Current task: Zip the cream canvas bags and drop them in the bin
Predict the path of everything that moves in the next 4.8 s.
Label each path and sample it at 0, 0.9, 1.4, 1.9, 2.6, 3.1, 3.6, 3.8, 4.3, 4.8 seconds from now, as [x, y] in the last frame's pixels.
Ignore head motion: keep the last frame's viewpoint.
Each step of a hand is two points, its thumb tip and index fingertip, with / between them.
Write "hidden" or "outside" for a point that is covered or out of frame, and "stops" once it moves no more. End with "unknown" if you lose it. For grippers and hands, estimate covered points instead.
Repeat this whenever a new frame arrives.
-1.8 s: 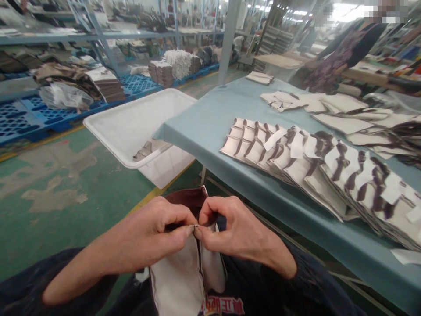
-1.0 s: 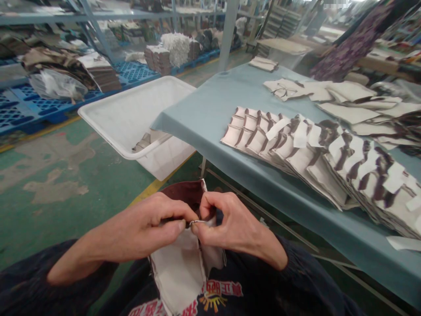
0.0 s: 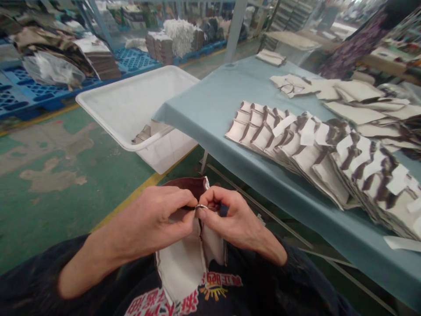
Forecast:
cream canvas bag with brown lining: [188, 242] [192, 242] [192, 241] [192, 244] [186, 232] [202, 227] [210, 229] [213, 229] [199, 231] [200, 228]
left hand: [185, 210]/[193, 218] [187, 211]/[189, 222] [194, 210]/[196, 219] [193, 210]/[188, 217] [188, 199]/[189, 209] [196, 197]/[201, 207] [204, 204]/[213, 203] [200, 206]/[214, 208] [209, 212]/[191, 234] [202, 225]/[187, 243]
right hand: [198, 212]/[202, 215] [198, 212]/[208, 215] [206, 205]/[207, 209] [203, 205]/[206, 210] [201, 205]/[202, 205] [208, 207]/[215, 210] [215, 198]/[221, 208] [218, 203]/[220, 211] [217, 224]/[216, 225] [210, 216]/[219, 238]

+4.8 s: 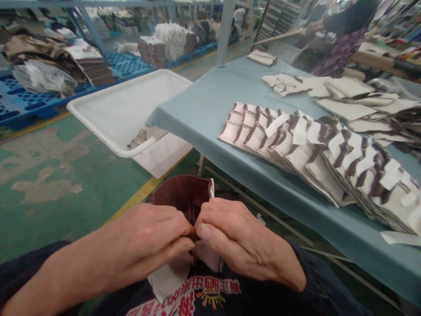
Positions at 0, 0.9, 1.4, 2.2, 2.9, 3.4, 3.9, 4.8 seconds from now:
cream canvas bag with brown lining: [189, 239] [184, 245] [181, 245] [187, 252] [182, 245] [196, 243] [199, 243] [195, 249]
left hand: [190, 236]/[177, 256] [185, 225]/[176, 244] [183, 224]/[169, 233] [181, 229]/[167, 251] unknown
right hand: [199, 226]/[209, 248] [190, 229]/[204, 243] [196, 226]/[197, 241] [197, 233]/[192, 247] [205, 215]/[216, 209] [199, 241]/[215, 239] [205, 218]/[213, 222] [198, 219]/[197, 216]

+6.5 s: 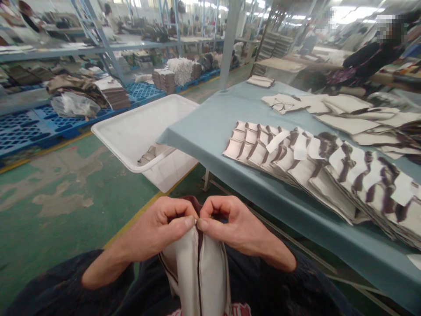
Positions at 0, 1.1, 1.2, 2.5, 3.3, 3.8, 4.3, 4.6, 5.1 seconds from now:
cream canvas bag with brown lining: [197, 256] [199, 254] [199, 254] [196, 266] [196, 265] [198, 265] [195, 265] [191, 262] [199, 262]
left hand: [193, 221]/[187, 235] [195, 226]/[191, 237] [194, 226]/[189, 238] [192, 248]/[180, 251] [186, 243]/[178, 252] [190, 242]/[181, 248] [183, 234]/[177, 242] [184, 226]/[173, 239] [180, 220]/[180, 233]
right hand: [193, 228]/[206, 228] [206, 223]/[203, 227] [206, 221]/[202, 228] [206, 228]/[201, 238] [202, 229]/[200, 233] [208, 222]/[204, 232] [199, 228]/[195, 233] [195, 217]/[194, 224] [196, 225]/[196, 225]

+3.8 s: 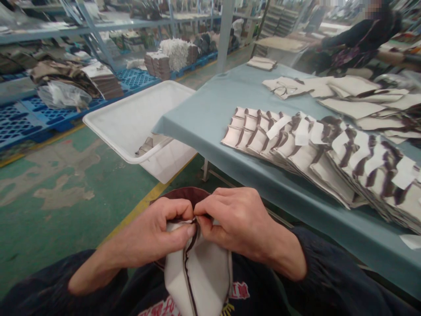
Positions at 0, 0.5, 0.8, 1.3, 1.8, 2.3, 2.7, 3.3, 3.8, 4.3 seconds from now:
cream canvas bag with brown lining: [195, 251] [193, 252] [188, 249] [196, 249] [206, 247] [205, 245] [199, 247] [190, 249] [193, 244] [196, 244]
left hand: [187, 230]/[177, 235] [179, 222]/[174, 230] [180, 214]/[170, 227] [176, 208]/[176, 222] [180, 214]/[178, 232] [177, 216]/[191, 223] [179, 216]/[189, 218] [183, 218]/[172, 239] [185, 213]/[186, 223] [190, 213]/[185, 222]
right hand: [205, 209]/[201, 220] [196, 216]/[192, 221] [192, 206]/[190, 212] [193, 213]/[193, 213] [199, 218]/[199, 222] [202, 216]/[203, 219] [197, 222]/[199, 226] [196, 222]/[194, 229] [202, 212]/[197, 210] [202, 205]/[198, 211]

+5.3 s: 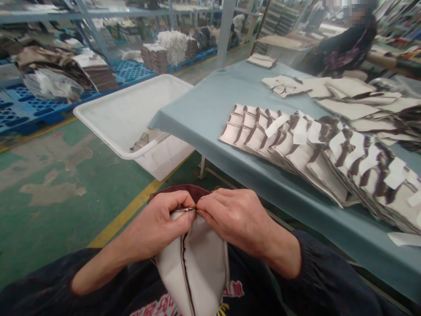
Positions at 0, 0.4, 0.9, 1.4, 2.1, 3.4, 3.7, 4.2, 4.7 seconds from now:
cream canvas bag with brown lining: [192, 246] [192, 249] [192, 248] [191, 247] [188, 251] [189, 255] [185, 257] [183, 258] [183, 254]
left hand: [191, 214]/[188, 222] [194, 212]/[188, 220] [190, 214]/[184, 226] [190, 213]/[182, 225] [184, 223]/[180, 231] [188, 224]/[179, 235] [190, 237]/[183, 239] [196, 229]/[169, 239] [196, 226]/[180, 235]
right hand: [201, 205]/[205, 217] [205, 201]/[204, 212] [205, 206]/[198, 210] [198, 206]/[197, 212] [205, 210]/[201, 223] [198, 221]/[199, 225] [196, 232]/[198, 233] [197, 229]/[196, 229] [197, 223]/[197, 225]

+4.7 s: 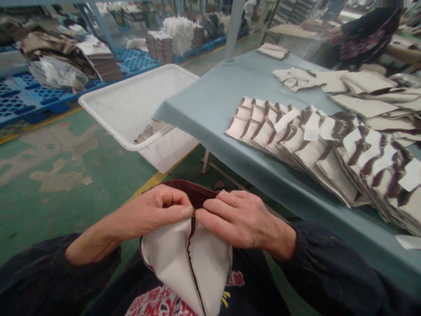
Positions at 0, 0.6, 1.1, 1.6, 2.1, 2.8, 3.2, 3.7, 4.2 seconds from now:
cream canvas bag with brown lining: [188, 244] [188, 241] [188, 241] [187, 241] [191, 240] [190, 239] [190, 238] [192, 243] [197, 243]
left hand: [202, 218]/[184, 226] [198, 213]/[188, 222] [197, 207]/[187, 213] [191, 210]/[182, 216] [190, 209]/[189, 221] [187, 208]/[183, 218] [192, 206]/[188, 219] [191, 210]/[186, 222] [189, 211]/[189, 223]
right hand: [203, 214]/[202, 217] [200, 212]/[198, 214] [201, 207]/[192, 206] [201, 203]/[196, 206] [199, 205]/[200, 212] [204, 196]/[202, 213] [203, 201]/[207, 217] [197, 208]/[206, 218] [198, 211]/[207, 221]

